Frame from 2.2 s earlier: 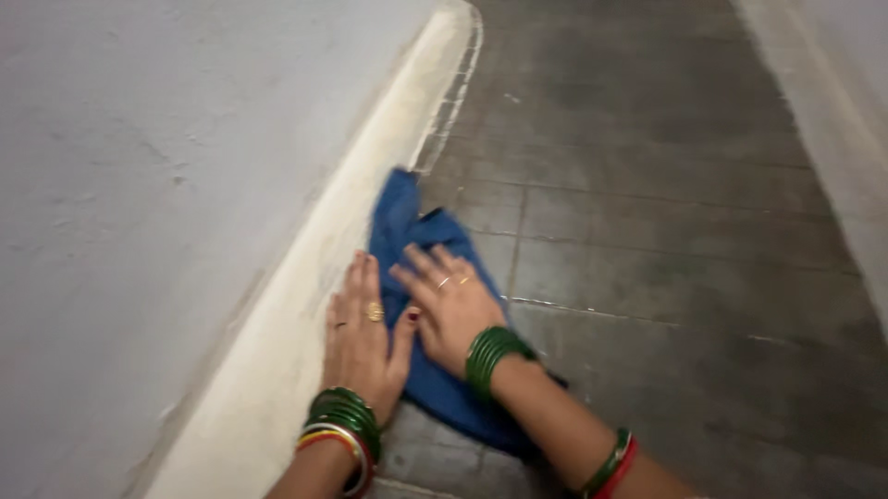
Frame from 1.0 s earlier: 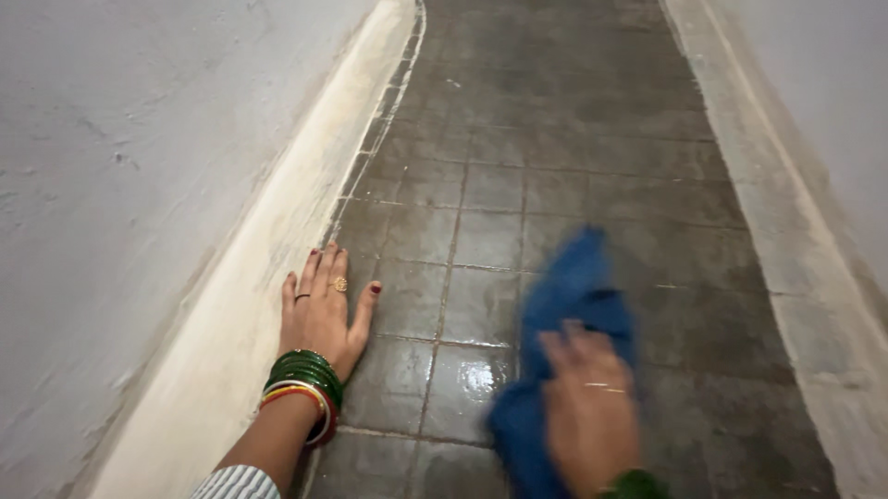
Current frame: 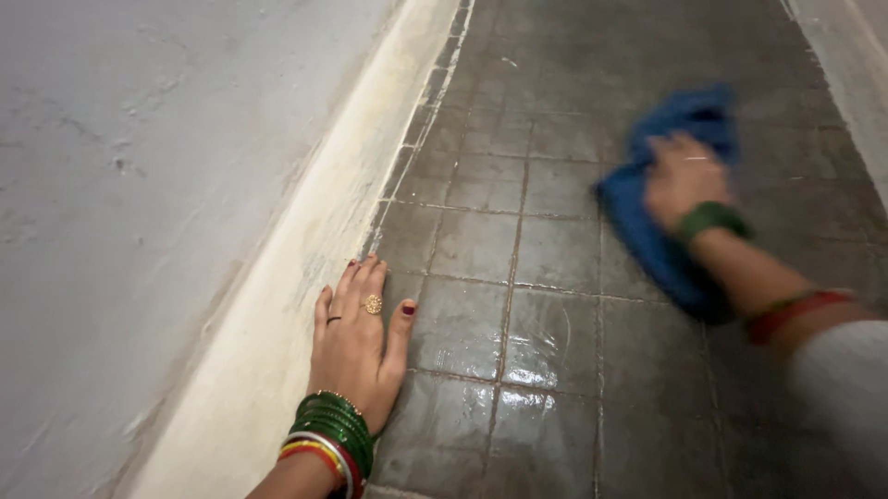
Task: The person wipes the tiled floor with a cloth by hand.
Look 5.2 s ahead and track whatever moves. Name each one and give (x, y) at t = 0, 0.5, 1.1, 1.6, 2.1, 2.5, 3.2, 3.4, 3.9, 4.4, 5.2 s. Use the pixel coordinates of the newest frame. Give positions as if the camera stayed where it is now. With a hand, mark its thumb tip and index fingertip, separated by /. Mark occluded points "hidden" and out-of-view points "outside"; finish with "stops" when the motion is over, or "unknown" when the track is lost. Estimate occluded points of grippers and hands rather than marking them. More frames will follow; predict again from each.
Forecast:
blue cloth: (669, 194) (440, 388) (772, 264) (404, 307) (482, 380) (502, 235) (639, 327) (542, 356) (368, 363) (474, 224) (754, 349)
left hand: (403, 304)/(376, 263) (355, 274)/(334, 235) (343, 304)/(309, 265) (350, 325)/(307, 265) (495, 347)/(496, 294) (502, 173)/(496, 153) (651, 278)/(645, 245) (570, 361)/(577, 319) (369, 319)/(381, 278) (478, 176)/(465, 154) (791, 315)/(779, 284)
right hand: (659, 173)/(655, 145) (439, 403)/(403, 362) (763, 243)/(770, 218) (394, 305)/(373, 263) (503, 408)/(486, 361) (517, 221)/(499, 178) (648, 335)/(640, 287) (559, 412)/(558, 369) (384, 371)/(377, 326) (496, 222)/(483, 187) (787, 374)/(778, 325)

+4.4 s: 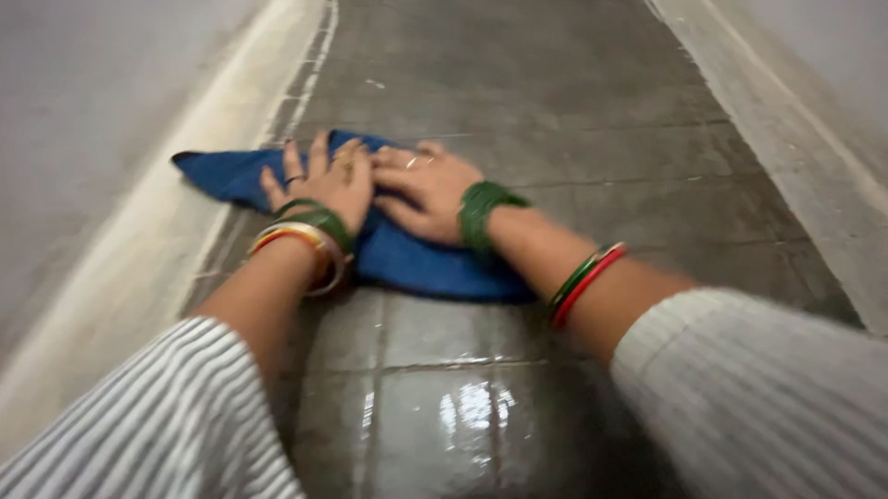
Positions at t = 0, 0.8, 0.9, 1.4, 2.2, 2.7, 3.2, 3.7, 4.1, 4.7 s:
blue cloth: (368, 215) (663, 302) (635, 316) (336, 369) (462, 321) (598, 360) (636, 203) (802, 319) (482, 365) (668, 282)
left hand: (364, 160)/(350, 138) (689, 263)/(678, 233) (667, 295)/(662, 263) (333, 306)/(337, 263) (464, 275)/(444, 234) (601, 357)/(594, 293) (537, 328)/(504, 247) (512, 304)/(480, 248) (264, 298)/(234, 253) (207, 320)/(167, 274)
right hand: (387, 209)/(368, 172) (694, 321)/(681, 275) (667, 354)/(660, 302) (344, 360)/(334, 310) (483, 321)/(464, 287) (625, 375)/(603, 328) (637, 186)/(620, 159) (787, 308)/(784, 264) (457, 389)/(473, 322) (661, 267)/(662, 222)

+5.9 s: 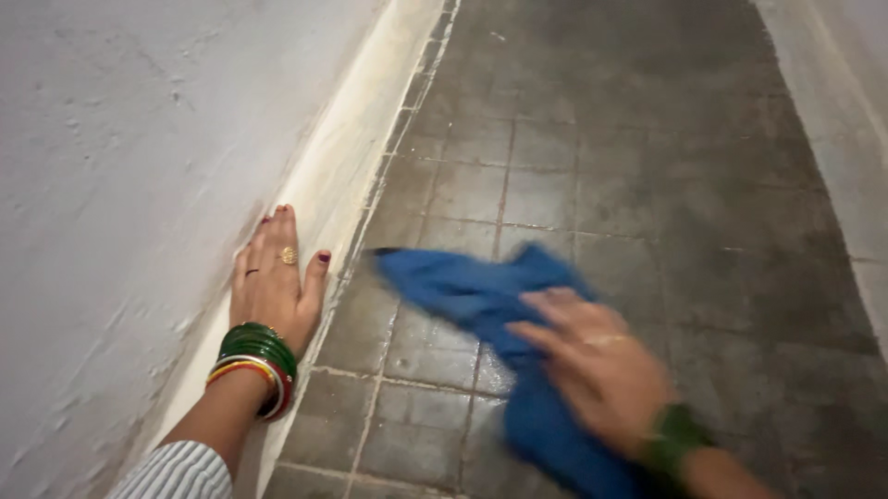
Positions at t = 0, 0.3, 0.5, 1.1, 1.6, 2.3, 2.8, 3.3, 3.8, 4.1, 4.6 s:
blue cloth: (541, 353) (813, 296) (773, 223) (449, 343) (796, 256) (419, 319) (826, 315) (594, 156) (410, 294) (649, 241) (769, 208)
left hand: (320, 256)/(280, 208) (326, 255)/(284, 206) (335, 263)/(287, 210) (328, 266)/(287, 214) (330, 264)/(289, 213) (331, 265)/(289, 219) (327, 256)/(290, 208) (341, 272)/(300, 221) (320, 262)/(291, 223) (316, 261)/(285, 222) (343, 272)/(304, 224)
right hand: (556, 364)/(524, 325) (827, 285)/(822, 253) (772, 199)/(771, 174) (446, 349)/(410, 309) (789, 253)/(797, 228) (421, 322)/(398, 281) (830, 323)/(825, 287) (584, 141)/(581, 113) (408, 292)/(385, 254) (653, 224)/(644, 191) (756, 190)/(767, 164)

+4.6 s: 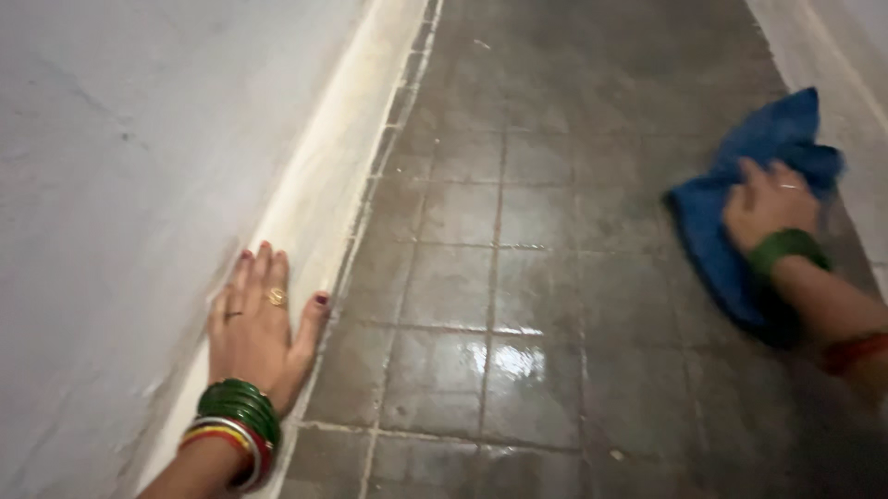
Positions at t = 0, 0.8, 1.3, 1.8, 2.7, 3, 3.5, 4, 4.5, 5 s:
blue cloth: (749, 208) (529, 181) (791, 239) (496, 337) (780, 158) (883, 252) (598, 353) (425, 268) (770, 276) (414, 250)
left hand: (317, 300)/(275, 251) (293, 315)/(263, 264) (301, 309)/(284, 259) (390, 269)/(379, 211) (396, 286)/(363, 224) (421, 244)/(387, 193) (346, 275)/(329, 221) (301, 291)/(275, 244) (302, 298)/(265, 243) (316, 314)/(273, 257)
right hand: (735, 190)/(744, 164) (527, 166)/(518, 135) (776, 221)/(786, 187) (492, 345)/(474, 298) (777, 137)/(785, 101) (875, 235)/outside (574, 349)/(587, 298) (422, 259)/(413, 224) (751, 262)/(779, 227) (408, 238)/(402, 202)

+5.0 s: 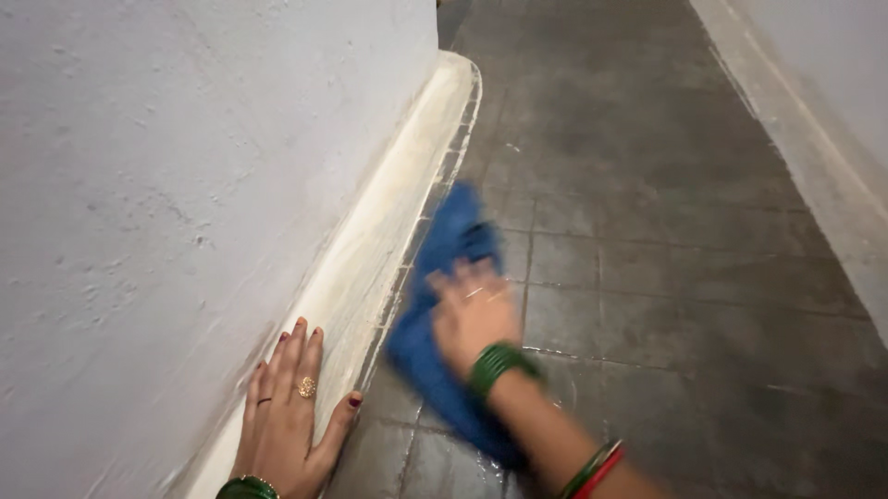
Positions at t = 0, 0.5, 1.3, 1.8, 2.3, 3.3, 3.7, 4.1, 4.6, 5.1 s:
blue cloth: (451, 326) (558, 441) (515, 318) (604, 400) (803, 498) (782, 368) (612, 479) (466, 345) (767, 433) (796, 439)
left hand: (350, 395)/(312, 331) (349, 376)/(314, 317) (356, 385)/(320, 328) (334, 358)/(297, 309) (350, 357)/(314, 307) (348, 352)/(312, 306) (351, 347)/(315, 300) (342, 368)/(313, 322) (339, 377)/(305, 327) (422, 373)/(400, 295)
right hand: (445, 313)/(442, 276) outside/(586, 465) (498, 310)/(497, 272) (608, 392)/(590, 350) outside/(794, 472) (766, 343)/(778, 314) (594, 479)/(597, 418) (465, 333)/(453, 298) (758, 422)/(760, 377) (790, 458)/(782, 400)

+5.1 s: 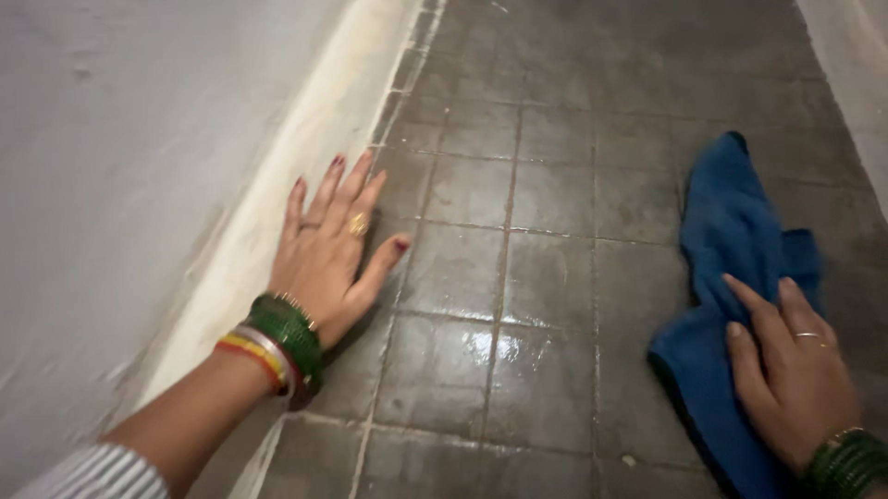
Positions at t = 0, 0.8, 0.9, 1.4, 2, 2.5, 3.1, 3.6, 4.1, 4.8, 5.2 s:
blue cloth: (742, 312) (682, 324) (686, 324) (679, 307) (639, 284) (641, 249) outside outside (695, 387) (443, 387) (591, 301)
left hand: (399, 244)/(377, 173) (590, 240)/(570, 181) (590, 247)/(571, 188) (588, 242)/(572, 181) (573, 368)/(552, 291) (568, 345)/(543, 272) (570, 333)/(536, 259) (531, 343)/(509, 271) (270, 361)/(234, 300) (288, 366)/(260, 305) (283, 380)/(250, 317)
right hand: (734, 328)/(736, 280) (680, 360)/(679, 309) (685, 366)/(684, 317) (676, 346)/(678, 298) (629, 270)/(635, 232) (637, 237)/(641, 202) outside outside (666, 359)/(680, 305) (425, 372)/(423, 311) (562, 284)/(582, 227)

